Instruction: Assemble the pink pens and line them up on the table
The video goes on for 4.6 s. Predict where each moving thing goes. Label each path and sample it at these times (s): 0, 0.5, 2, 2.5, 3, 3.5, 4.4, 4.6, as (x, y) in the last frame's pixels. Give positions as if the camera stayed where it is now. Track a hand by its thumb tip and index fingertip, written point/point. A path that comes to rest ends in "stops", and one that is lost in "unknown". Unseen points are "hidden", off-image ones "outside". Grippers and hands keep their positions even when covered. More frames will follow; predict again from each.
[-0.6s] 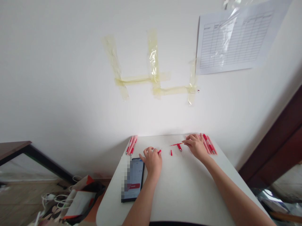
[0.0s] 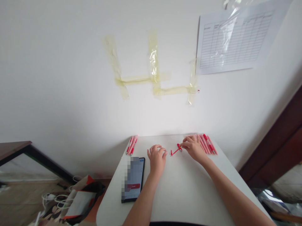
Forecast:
thin red ink refill: (176, 151) (174, 151) (168, 151) stops
left hand: (166, 153)/(166, 152) (169, 157)/(169, 158) (164, 155)/(163, 156) (165, 153)/(165, 153) (168, 153)/(171, 151) (167, 153)/(168, 151) (158, 153)/(159, 151) (160, 153)/(161, 151)
right hand: (184, 145)/(180, 147) (181, 147)/(177, 148) (182, 145)/(179, 144) (180, 148)/(177, 145) (176, 153)/(172, 151) (177, 150)/(174, 148) stops

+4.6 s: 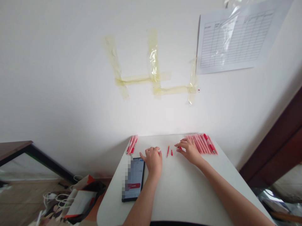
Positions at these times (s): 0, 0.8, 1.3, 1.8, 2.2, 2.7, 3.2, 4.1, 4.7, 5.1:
left hand: (160, 152)/(161, 150) (173, 156)/(173, 155) (162, 154)/(163, 154) (162, 155)/(163, 155) (163, 155)/(163, 155) (153, 152)/(155, 151) (154, 153)/(155, 152) (163, 154)/(163, 154) (163, 154)/(164, 155) (161, 152)/(162, 152)
right hand: (177, 150)/(175, 147) (175, 152)/(175, 154) (178, 149)/(177, 148) (179, 148)/(178, 149) (180, 148)/(178, 148) (187, 145)/(182, 146) (187, 147)/(183, 149) (180, 146)/(175, 146) (171, 145)/(168, 148) (174, 144)/(171, 146)

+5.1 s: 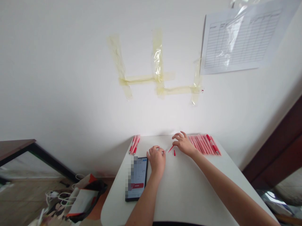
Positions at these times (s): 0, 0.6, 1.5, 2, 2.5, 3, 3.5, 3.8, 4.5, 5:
pen barrel with red grip: hidden hidden hidden hidden (161, 153) (163, 150) (165, 150) (165, 151) (168, 152) (168, 152)
thin red ink refill: (171, 148) (175, 147) (173, 148) (174, 147) (177, 145) (177, 145) (177, 145) (177, 146) (176, 149) (176, 150)
right hand: (176, 144)/(174, 146) (184, 145)/(179, 146) (180, 146)/(178, 148) (181, 146)/(179, 148) (185, 144)/(181, 146) (185, 144)/(181, 145) (186, 144)/(182, 146) (185, 144)/(181, 145) (180, 146)/(177, 147) (182, 147)/(180, 149)

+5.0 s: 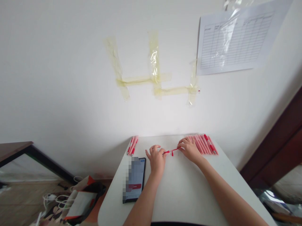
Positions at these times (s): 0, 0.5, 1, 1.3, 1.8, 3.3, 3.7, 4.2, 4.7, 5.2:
thin red ink refill: (174, 150) (173, 149) (172, 149) (172, 149) (171, 148) (162, 148) (163, 148) hidden hidden hidden
left hand: (166, 154)/(166, 153) (167, 154)/(167, 153) (167, 153)/(167, 152) (167, 153)/(167, 153) (166, 152)/(166, 152) (161, 153)/(159, 154) (161, 153)/(160, 154) (165, 154)/(164, 151) (172, 155)/(171, 155) (168, 154)/(169, 152)
right hand: (180, 147)/(178, 149) (176, 148)/(174, 146) (179, 146)/(177, 147) (177, 146)/(176, 148) (179, 145)/(175, 140) (180, 148)/(177, 146) (179, 153)/(176, 153) (179, 151)/(177, 153) (180, 147)/(178, 148) (179, 147)/(177, 148)

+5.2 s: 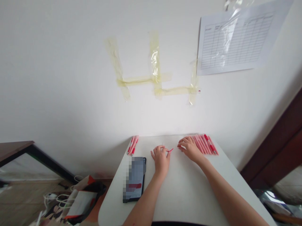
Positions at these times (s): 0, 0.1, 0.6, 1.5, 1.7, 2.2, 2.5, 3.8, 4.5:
right hand: (179, 147)/(178, 148) (178, 148)/(177, 148) (177, 148)/(175, 149) (176, 149)/(174, 151) (175, 150)/(174, 151) (183, 144)/(176, 143) (187, 148)/(179, 149) (181, 145)/(178, 145) (178, 148)/(174, 148)

